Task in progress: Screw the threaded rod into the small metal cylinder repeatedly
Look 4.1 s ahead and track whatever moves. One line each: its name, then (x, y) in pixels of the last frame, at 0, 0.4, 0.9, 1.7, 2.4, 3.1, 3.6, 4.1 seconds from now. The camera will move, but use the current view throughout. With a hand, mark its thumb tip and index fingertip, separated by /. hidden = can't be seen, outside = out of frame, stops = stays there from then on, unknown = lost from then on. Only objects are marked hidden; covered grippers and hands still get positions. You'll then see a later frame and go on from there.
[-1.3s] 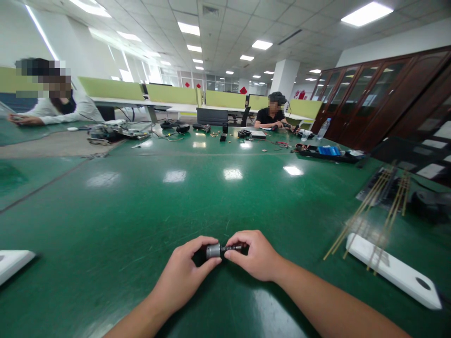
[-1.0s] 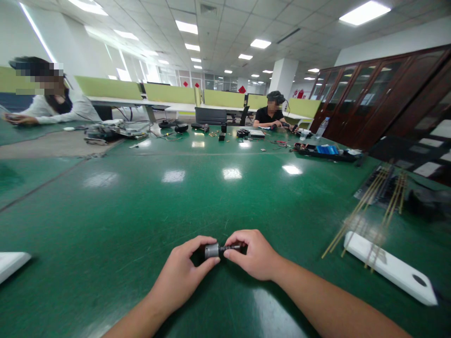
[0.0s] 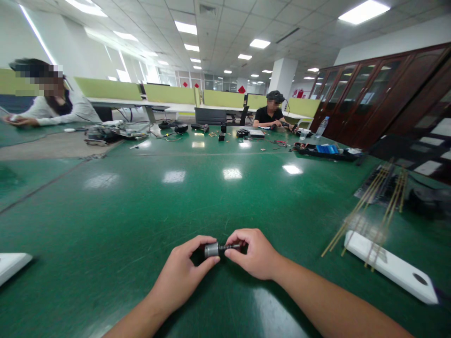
small silver metal cylinder: (211, 250) (210, 250) (210, 249) (210, 248) (210, 248) (208, 246) (205, 245) (203, 244)
dark threaded rod: (230, 247) (229, 246) (229, 246) (229, 246) (229, 245) (227, 243) (227, 241) (225, 239)
right hand: (229, 253)/(227, 250) (229, 252)/(227, 249) (229, 252)/(227, 249) (228, 252)/(227, 249) (227, 251)/(227, 249) (228, 248)/(229, 247) (232, 244)/(232, 243) (233, 243)/(234, 241)

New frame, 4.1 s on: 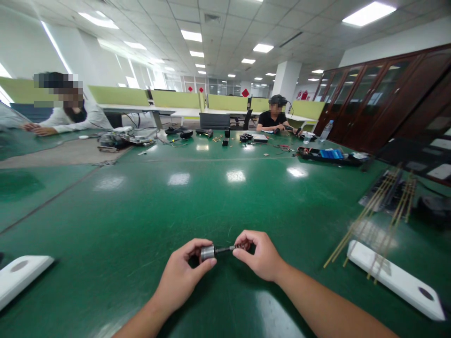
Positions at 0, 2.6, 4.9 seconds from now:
small silver metal cylinder: (207, 253) outside hidden
dark threaded rod: (228, 249) outside hidden
left hand: (214, 258)/(212, 246) (231, 290)/(241, 279) unknown
right hand: (235, 251)/(236, 250) (235, 288)/(229, 296) unknown

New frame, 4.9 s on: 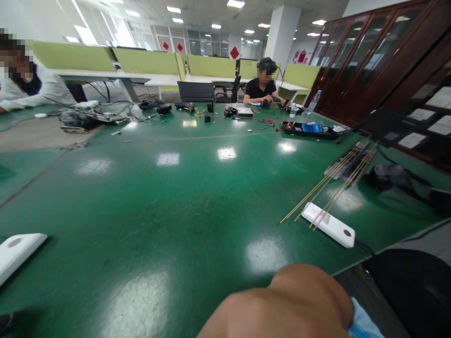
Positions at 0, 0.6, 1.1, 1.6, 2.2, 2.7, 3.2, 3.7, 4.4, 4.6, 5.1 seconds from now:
small silver metal cylinder: hidden hidden (148, 229) (184, 225) (183, 226) (185, 224) stops
dark threaded rod: hidden hidden (141, 225) (187, 222) (186, 226) (189, 223) (193, 222) (194, 224) stops

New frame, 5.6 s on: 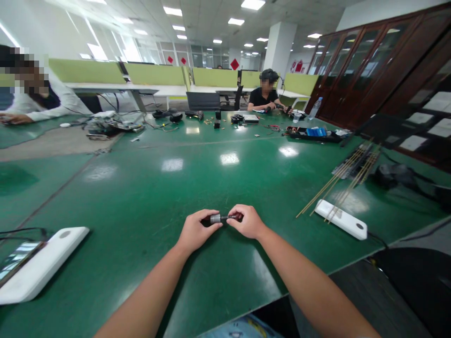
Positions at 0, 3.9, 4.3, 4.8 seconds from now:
small silver metal cylinder: (216, 219) (48, 297) (48, 297) (118, 259)
dark threaded rod: (229, 217) (31, 300) (31, 300) (116, 254)
right hand: (230, 221)/(229, 219) (225, 233)/(221, 232) stops

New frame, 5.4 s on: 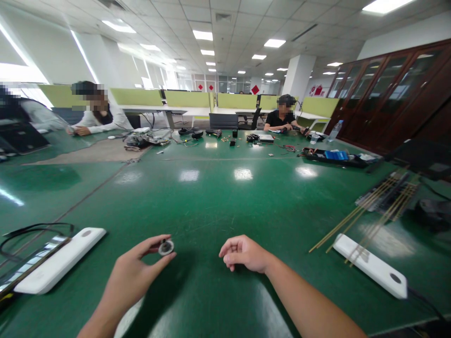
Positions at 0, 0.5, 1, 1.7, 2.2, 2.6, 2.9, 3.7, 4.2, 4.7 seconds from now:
small silver metal cylinder: (166, 248) (217, 244) (218, 243) (218, 243) (219, 243) (220, 244) (219, 244) stops
dark threaded rod: (168, 241) (228, 240) (230, 240) (232, 241) (232, 243) (233, 244) (233, 243) stops
left hand: (172, 254)/(168, 237) (220, 248)/(223, 234) (221, 248)/(222, 240) (222, 249)/(223, 239) (223, 250)/(224, 241) (223, 250)/(224, 241) (222, 249)/(224, 241) (221, 249)/(223, 240) stops
right hand: (225, 262)/(221, 256) (228, 252)/(226, 228) (229, 247)/(226, 242) (229, 247)/(226, 243) (229, 248)/(227, 244) (229, 248)/(228, 245) (230, 248)/(230, 245) stops

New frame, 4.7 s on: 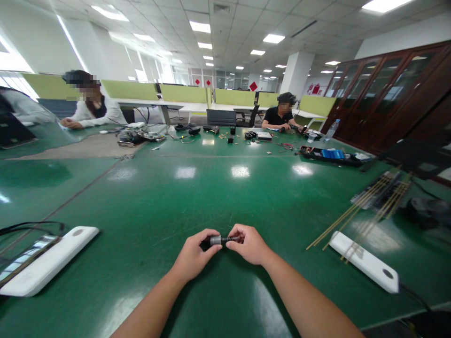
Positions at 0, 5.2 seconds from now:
small silver metal cylinder: (216, 240) outside
right hand: (229, 245)/(231, 241) (224, 263)/(218, 262)

